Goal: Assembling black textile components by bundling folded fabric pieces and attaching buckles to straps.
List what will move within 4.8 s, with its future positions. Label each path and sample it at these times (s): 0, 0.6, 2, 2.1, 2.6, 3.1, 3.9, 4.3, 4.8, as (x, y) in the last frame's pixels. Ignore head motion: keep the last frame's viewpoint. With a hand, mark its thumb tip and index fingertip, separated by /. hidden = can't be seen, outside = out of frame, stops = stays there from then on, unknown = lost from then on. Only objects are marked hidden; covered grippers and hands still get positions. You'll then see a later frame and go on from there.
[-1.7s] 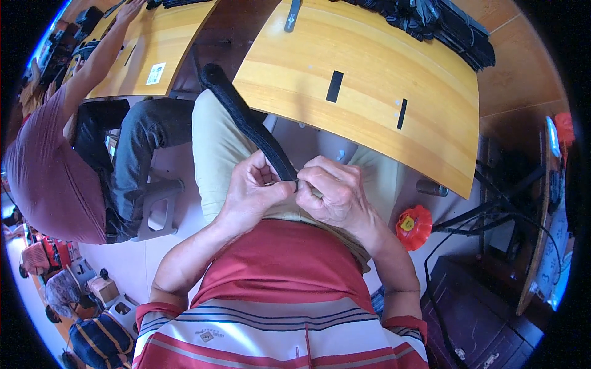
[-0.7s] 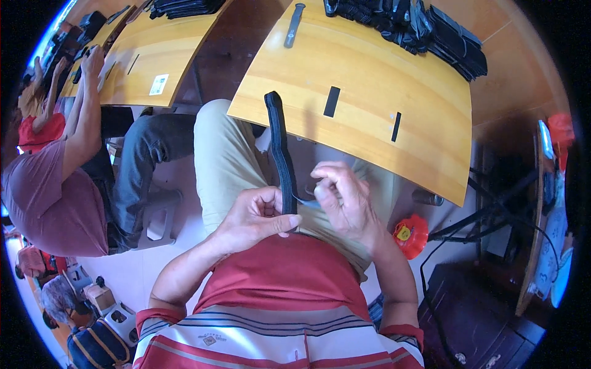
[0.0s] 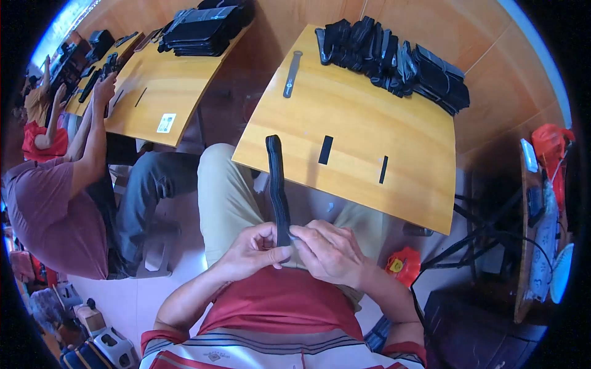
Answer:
stack of black straps: (278, 192) (275, 189) (317, 226) (297, 212) (260, 188) (252, 173) (269, 205) (281, 208) (223, 202)
single gray-black strap: hidden hidden (299, 256) (298, 263) (299, 233) (300, 213) (312, 206) (327, 200) (372, 99)
left hand: (289, 250)/(288, 246) (274, 230)/(279, 238) (299, 233)/(314, 199) (291, 224)/(299, 193) (262, 203)/(252, 186) (249, 189)/(255, 164) (265, 233)/(275, 220) (258, 228)/(265, 206) (219, 215)/(221, 201)
right hand: (300, 245)/(294, 231) (301, 223)/(298, 215) (319, 282)/(319, 272) (318, 282)/(320, 274) (318, 249)/(325, 242) (299, 245)/(297, 216) (325, 220)/(322, 199) (346, 199)/(348, 195) (378, 121)/(377, 117)

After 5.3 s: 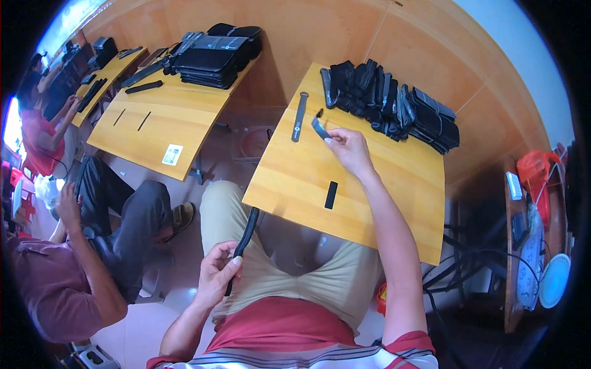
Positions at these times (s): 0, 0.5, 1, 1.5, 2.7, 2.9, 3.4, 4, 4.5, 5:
stack of black straps: (240, 249) (247, 246) (255, 206) (283, 180) (270, 160) (267, 159) (270, 161) (288, 183) (287, 193) (295, 206)
single gray-black strap: (319, 129) (329, 135) (316, 155) (308, 194) (320, 131) (318, 129) (319, 123) stops
left hand: (240, 260)/(238, 246) (246, 255)/(245, 242) (268, 205)/(270, 216) (299, 186)/(296, 184) (283, 172)/(279, 172) (281, 173)/(277, 174) (283, 175)/(280, 176) (291, 184)/(300, 185) (295, 215)/(301, 205) (308, 238)/(307, 217)
right hand: (327, 140)/(326, 134) (333, 136)/(332, 133) (326, 161)/(320, 153) (318, 212)/(312, 204) (318, 122)/(325, 125) (316, 120)/(325, 124) (319, 115)/(325, 122) (286, 216)/(291, 205) (300, 241)/(301, 226) (310, 246)/(308, 241)

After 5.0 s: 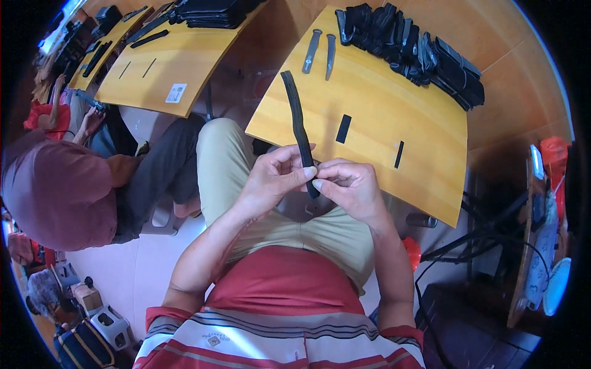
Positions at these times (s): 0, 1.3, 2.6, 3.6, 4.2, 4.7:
stack of black straps: (301, 136) (306, 148) (304, 148) (294, 144) (290, 147) (283, 143)
left hand: (314, 171)/(314, 149) (318, 191)/(319, 176) (315, 192)/(316, 180) (309, 198)/(311, 177) (305, 199)/(309, 180) (306, 199)/(307, 180)
right hand: (317, 183)/(315, 177) (321, 196)/(316, 194) (321, 201)/(319, 199) (320, 202)/(321, 193) (318, 203)/(319, 198) (315, 203)/(315, 198)

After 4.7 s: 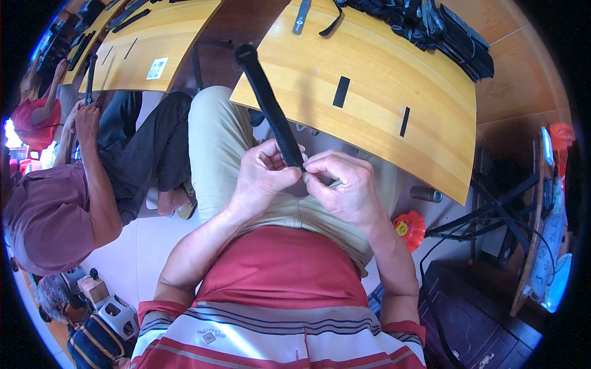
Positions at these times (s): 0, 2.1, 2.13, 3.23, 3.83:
stack of black straps: (272, 109) (274, 123) (275, 123) (298, 131) (311, 133)
left hand: (300, 171)/(301, 150) (293, 189)/(296, 177) (294, 189)/(297, 177) (284, 194)/(293, 182) (286, 190)/(283, 178)
right hand: (310, 175)/(310, 170) (297, 190)/(301, 181) (297, 191)/(302, 181) (300, 194)/(299, 173) (306, 189)/(308, 180)

